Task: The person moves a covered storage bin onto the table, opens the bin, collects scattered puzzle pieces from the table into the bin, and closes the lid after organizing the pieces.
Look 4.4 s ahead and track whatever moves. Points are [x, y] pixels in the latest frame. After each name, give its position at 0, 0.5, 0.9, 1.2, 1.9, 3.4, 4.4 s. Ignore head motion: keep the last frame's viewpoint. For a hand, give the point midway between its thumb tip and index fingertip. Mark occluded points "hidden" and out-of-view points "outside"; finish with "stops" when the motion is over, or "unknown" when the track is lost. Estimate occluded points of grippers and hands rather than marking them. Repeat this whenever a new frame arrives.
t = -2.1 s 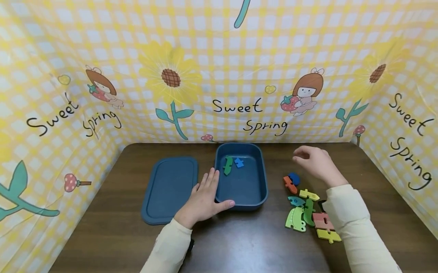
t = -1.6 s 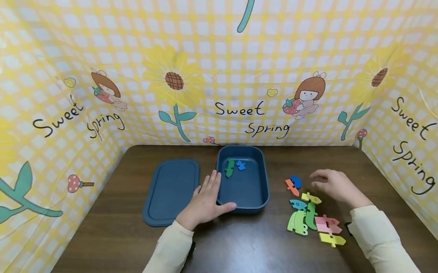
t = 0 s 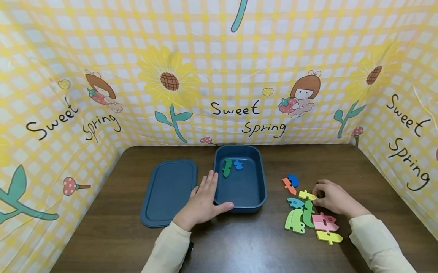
yellow puzzle piece: [307, 196] [308, 194] [306, 190] [304, 187] [297, 183] [274, 168] [256, 163]
right hand: [304, 199] [304, 197] [303, 194] [299, 190] [293, 185] [271, 172] [254, 165]

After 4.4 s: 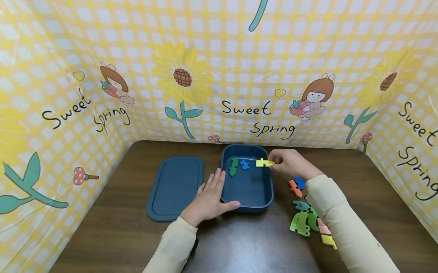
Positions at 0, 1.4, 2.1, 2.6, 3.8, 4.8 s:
yellow puzzle piece: [264, 163] [244, 170] [240, 177] stops
right hand: [262, 165] [241, 171] [237, 178] [237, 174] [302, 177] [324, 210]

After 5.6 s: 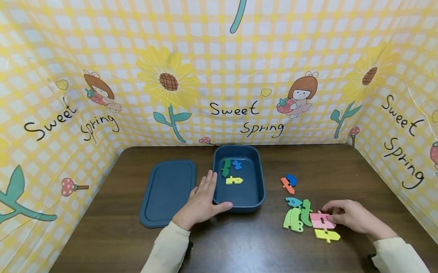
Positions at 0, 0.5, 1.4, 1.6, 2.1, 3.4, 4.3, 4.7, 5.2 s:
pink puzzle piece: [321, 217] [322, 214] [321, 215] [322, 215] [322, 215] [314, 198] [298, 184] [289, 176] [278, 170]
right hand: [317, 213] [320, 211] [319, 213] [318, 214] [319, 215] [311, 200] [296, 187] [288, 180] [277, 173]

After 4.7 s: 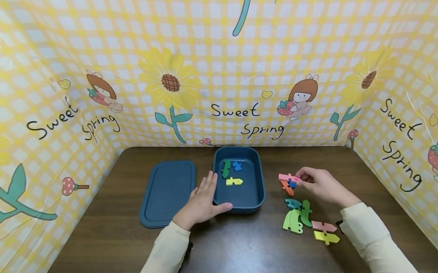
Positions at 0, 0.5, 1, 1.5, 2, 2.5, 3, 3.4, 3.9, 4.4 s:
pink puzzle piece: [289, 177] [278, 172] [268, 167] [258, 164] [249, 162] [244, 161] [241, 163] [242, 170] [249, 170] [249, 170]
right hand: [288, 181] [277, 175] [266, 169] [256, 166] [247, 163] [242, 163] [240, 163] [239, 163] [245, 161] [264, 165]

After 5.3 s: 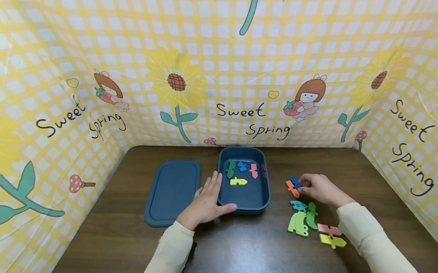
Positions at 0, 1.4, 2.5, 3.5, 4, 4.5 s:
orange puzzle piece: [292, 189] [290, 188] [292, 182] [286, 171] [276, 165] [268, 162]
right hand: [289, 186] [289, 195] [291, 187] [285, 176] [275, 170] [267, 167]

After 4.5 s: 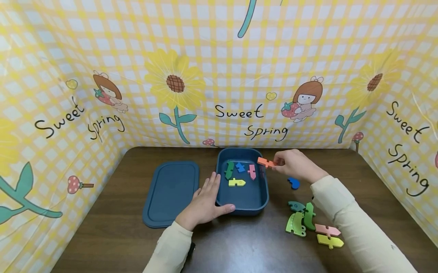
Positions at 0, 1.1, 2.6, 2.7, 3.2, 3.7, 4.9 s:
orange puzzle piece: [266, 163] [250, 165] [246, 174] [247, 174] [247, 177] [247, 187] [247, 187]
right hand: [265, 168] [250, 168] [246, 177] [246, 177] [246, 179] [247, 178] [297, 187]

